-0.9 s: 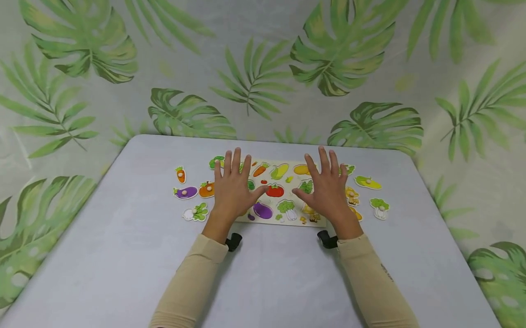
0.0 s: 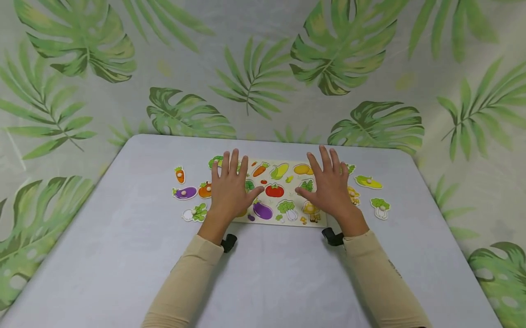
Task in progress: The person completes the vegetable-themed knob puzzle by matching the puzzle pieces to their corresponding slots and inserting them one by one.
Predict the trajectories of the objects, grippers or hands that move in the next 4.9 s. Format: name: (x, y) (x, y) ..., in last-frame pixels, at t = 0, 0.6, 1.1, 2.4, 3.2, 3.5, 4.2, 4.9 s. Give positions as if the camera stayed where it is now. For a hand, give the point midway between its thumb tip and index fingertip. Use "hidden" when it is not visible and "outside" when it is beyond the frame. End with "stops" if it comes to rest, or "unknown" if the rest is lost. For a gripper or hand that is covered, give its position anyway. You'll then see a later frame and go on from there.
left hand: (259, 171) (252, 173) (234, 187) (223, 190) (224, 163) (223, 161) stops
right hand: (306, 172) (311, 173) (321, 188) (317, 204) stops

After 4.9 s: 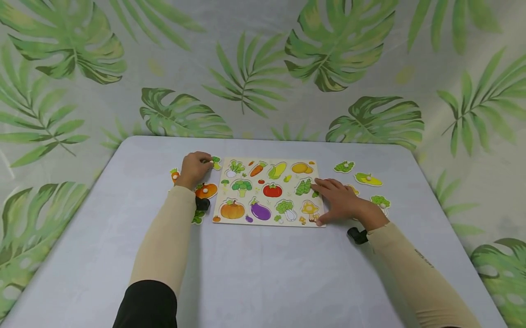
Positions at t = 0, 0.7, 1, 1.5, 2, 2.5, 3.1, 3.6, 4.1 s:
green broccoli puzzle piece: (215, 163) (214, 162) (217, 166) (234, 175) (240, 184) stops
left hand: (217, 161) (218, 161) (221, 166) (237, 175) (245, 182) (246, 186) stops

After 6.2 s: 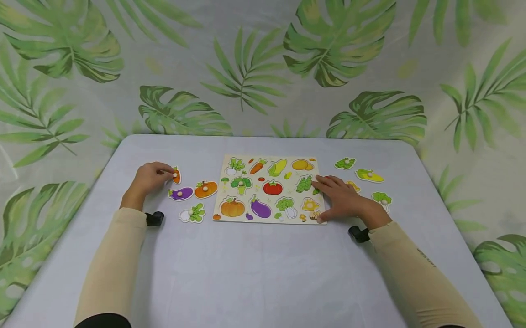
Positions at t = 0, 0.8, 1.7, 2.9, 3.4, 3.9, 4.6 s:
orange carrot puzzle piece: (176, 175) (177, 176) (185, 169) (236, 172) (247, 170) (252, 168) (256, 166)
left hand: (178, 174) (183, 176) (191, 169) (242, 172) (253, 171) (256, 168) (260, 166)

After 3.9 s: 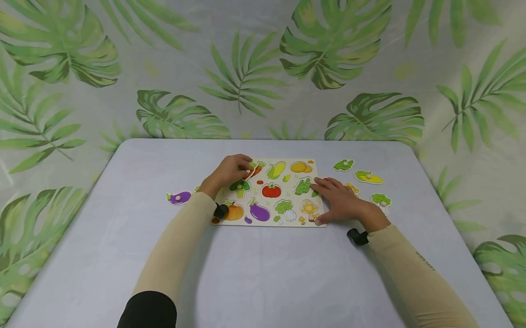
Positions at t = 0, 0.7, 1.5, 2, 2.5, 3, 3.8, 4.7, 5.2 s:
orange pumpkin puzzle piece: (203, 193) (203, 193) (203, 193) (203, 193) (203, 193) (203, 193) (203, 193) (206, 194) (218, 186)
left hand: (254, 171) (259, 169) (260, 168) (261, 169) (256, 167) (224, 181) (209, 192) (210, 192) (222, 185)

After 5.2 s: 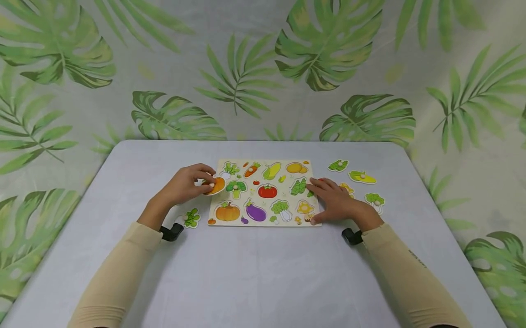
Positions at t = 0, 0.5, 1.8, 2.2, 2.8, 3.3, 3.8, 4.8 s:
orange pumpkin puzzle piece: (214, 186) (223, 201) (227, 211) stops
left hand: (218, 186) (227, 200) (232, 210) (232, 212) (234, 212) (223, 206) (193, 202) (194, 219)

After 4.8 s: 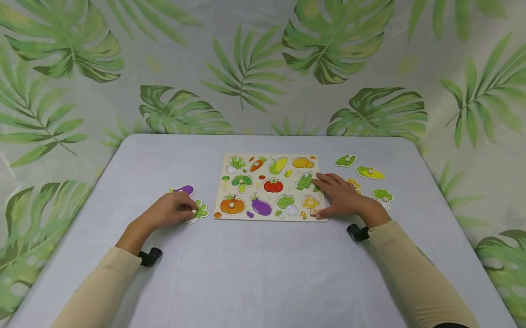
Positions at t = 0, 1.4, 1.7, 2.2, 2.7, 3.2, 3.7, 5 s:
white radish puzzle piece with green leaves: (195, 211) (209, 191) (218, 180) (231, 167) stops
left hand: (200, 213) (215, 189) (223, 179) (233, 170) (236, 168) (238, 165) (239, 164) (197, 170)

